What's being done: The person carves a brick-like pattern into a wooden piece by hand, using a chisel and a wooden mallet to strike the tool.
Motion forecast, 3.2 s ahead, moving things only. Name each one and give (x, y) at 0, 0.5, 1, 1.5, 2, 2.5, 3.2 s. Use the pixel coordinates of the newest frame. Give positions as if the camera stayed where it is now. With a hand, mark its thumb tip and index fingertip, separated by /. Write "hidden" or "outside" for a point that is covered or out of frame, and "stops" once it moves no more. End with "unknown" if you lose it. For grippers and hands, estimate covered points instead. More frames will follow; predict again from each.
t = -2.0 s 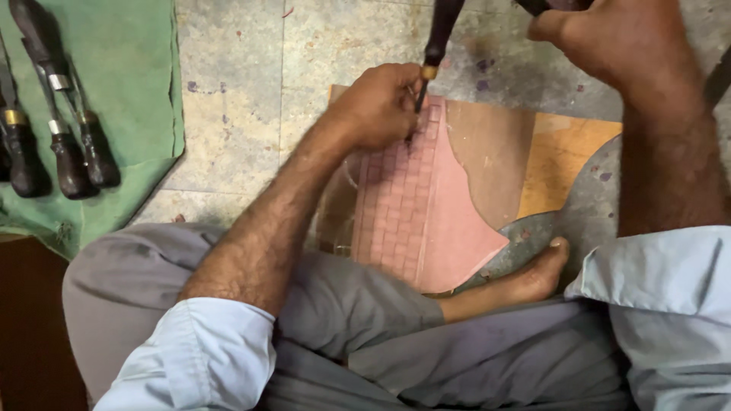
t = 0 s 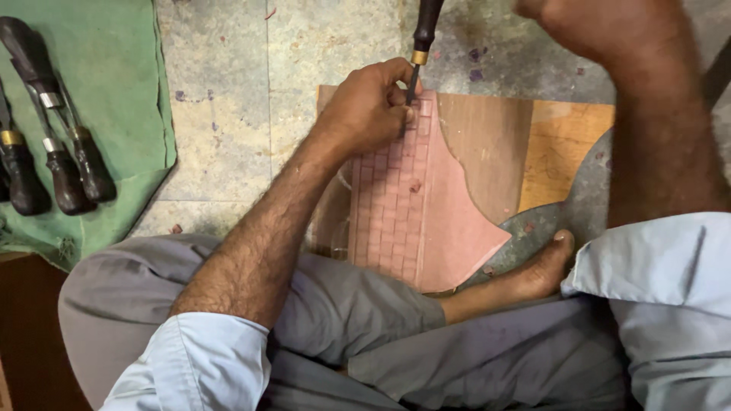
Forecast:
dark-handled chisel with brass ferrule: (421, 50) (425, 53) (354, 95) (357, 113) (370, 120) (404, 128) (362, 64)
wooden mallet: hidden hidden hidden (569, 67) (568, 64) (555, 86) (571, 31)
left hand: (409, 110)/(412, 96) (404, 110)/(414, 102) (394, 120)/(385, 115) (388, 132)/(381, 126) (395, 137)/(385, 126) (412, 139)/(405, 125) (387, 107)/(384, 100)

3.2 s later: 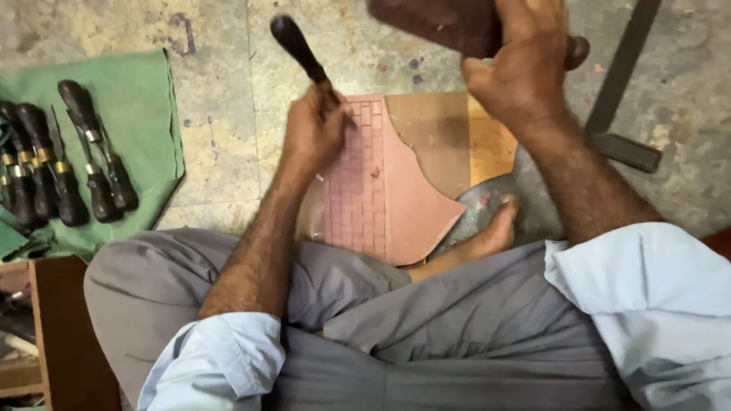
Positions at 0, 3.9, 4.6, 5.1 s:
dark-handled chisel with brass ferrule: (318, 75) (349, 61) (334, 95) (345, 102)
wooden mallet: (468, 23) hidden (469, 35) (442, 33)
left hand: (344, 108)/(342, 103) (353, 108)/(360, 97) (347, 126)/(347, 114) (351, 134)/(352, 118)

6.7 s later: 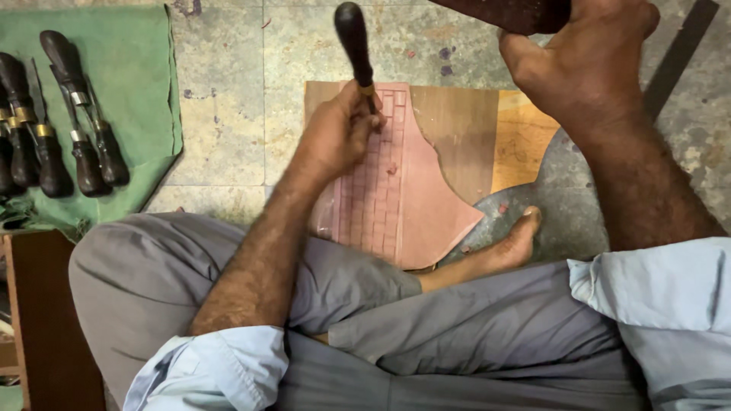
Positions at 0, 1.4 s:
dark-handled chisel with brass ferrule: (364, 80) (374, 103)
wooden mallet: (537, 14) (472, 28)
right hand: (527, 34)/(538, 17) (500, 52)/outside

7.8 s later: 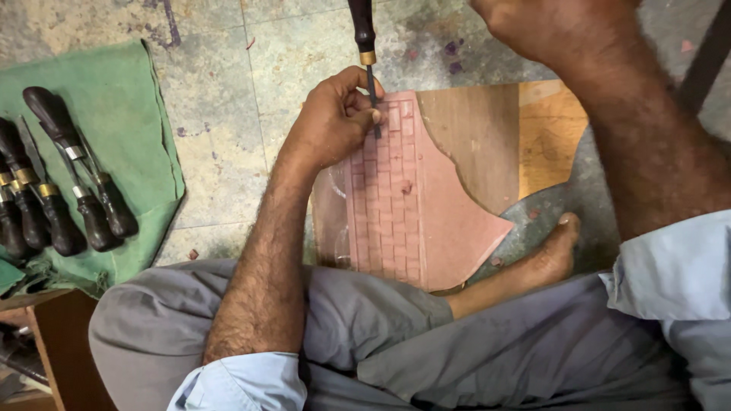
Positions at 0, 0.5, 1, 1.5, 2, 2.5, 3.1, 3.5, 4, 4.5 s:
dark-handled chisel with brass ferrule: (367, 50) (366, 59) (364, 64) (385, 73) (380, 78) (331, 32) (196, 22) (83, 47) (45, 94) (104, 68)
wooden mallet: hidden hidden hidden (528, 30) (511, 46) (520, 56) stops
left hand: (379, 112)/(381, 96) (378, 121)/(379, 108) (378, 122)/(379, 112) (378, 129)/(371, 118) (376, 129)/(370, 119) (358, 79)/(348, 92) (267, 39)/(263, 45) (149, 50)/(146, 51) (154, 95)/(153, 99) (204, 83)/(194, 82)

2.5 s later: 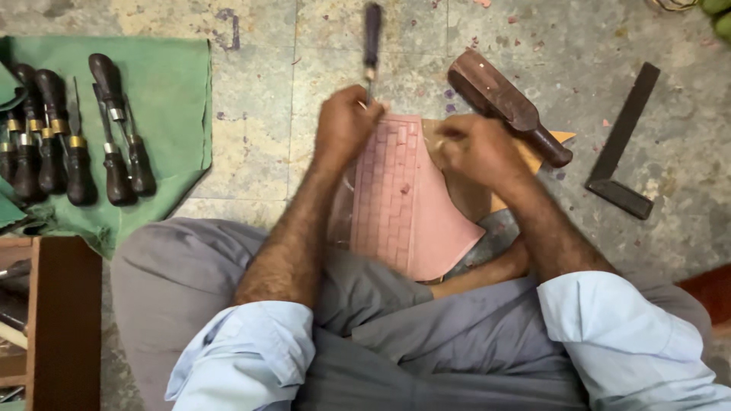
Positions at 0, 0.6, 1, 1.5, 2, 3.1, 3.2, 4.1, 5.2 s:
dark-handled chisel with brass ferrule: (370, 66) (276, 37) (228, 30) (170, 57) (211, 51) (292, 86) (292, 89) (323, 84) (404, 151)
left hand: (383, 104)/(373, 113) (327, 59)/(320, 64) (276, 42)/(266, 43) (251, 76)/(245, 80) (283, 78)/(272, 76) (284, 65)/(282, 77) (286, 67)/(283, 77) (349, 129)/(344, 125) (373, 183)/(378, 173)
right hand: (439, 151)/(438, 131) (382, 192)/(377, 155) (365, 223)/(361, 191) (412, 197)/(410, 172) (407, 178)/(406, 148) (387, 205)/(382, 185) (398, 188)/(397, 164) (422, 132)/(432, 95) (480, 134)/(513, 107)

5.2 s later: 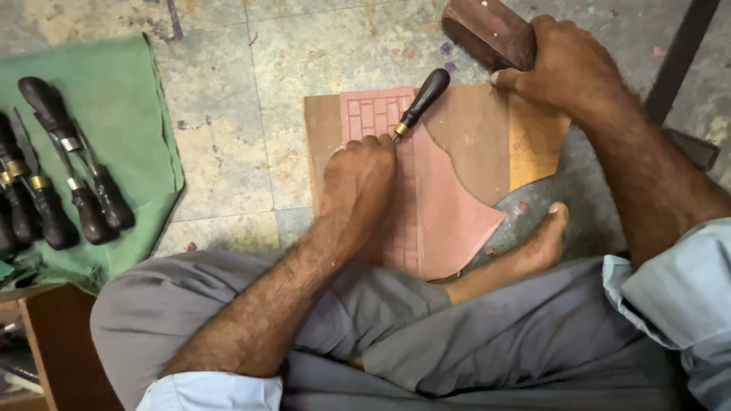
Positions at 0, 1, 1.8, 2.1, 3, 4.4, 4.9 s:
dark-handled chisel with brass ferrule: (405, 123) (361, 82) (366, 105) (373, 115) (382, 113) hidden (377, 112)
wooden mallet: (514, 46) (551, 14) (495, 30) (472, 41) (482, 37) stops
left hand: (374, 167)/(378, 154) (373, 117)/(373, 102) (377, 124)/(375, 113) (378, 129)/(375, 119) (383, 128)/(379, 118) (384, 125)/(385, 116) (389, 118)/(391, 111)
right hand: (499, 85)/(539, 42) (518, 47)/outside (509, 54)/outside (514, 54)/outside (524, 52)/outside (517, 45)/(532, 19) (514, 42)/(533, 12)

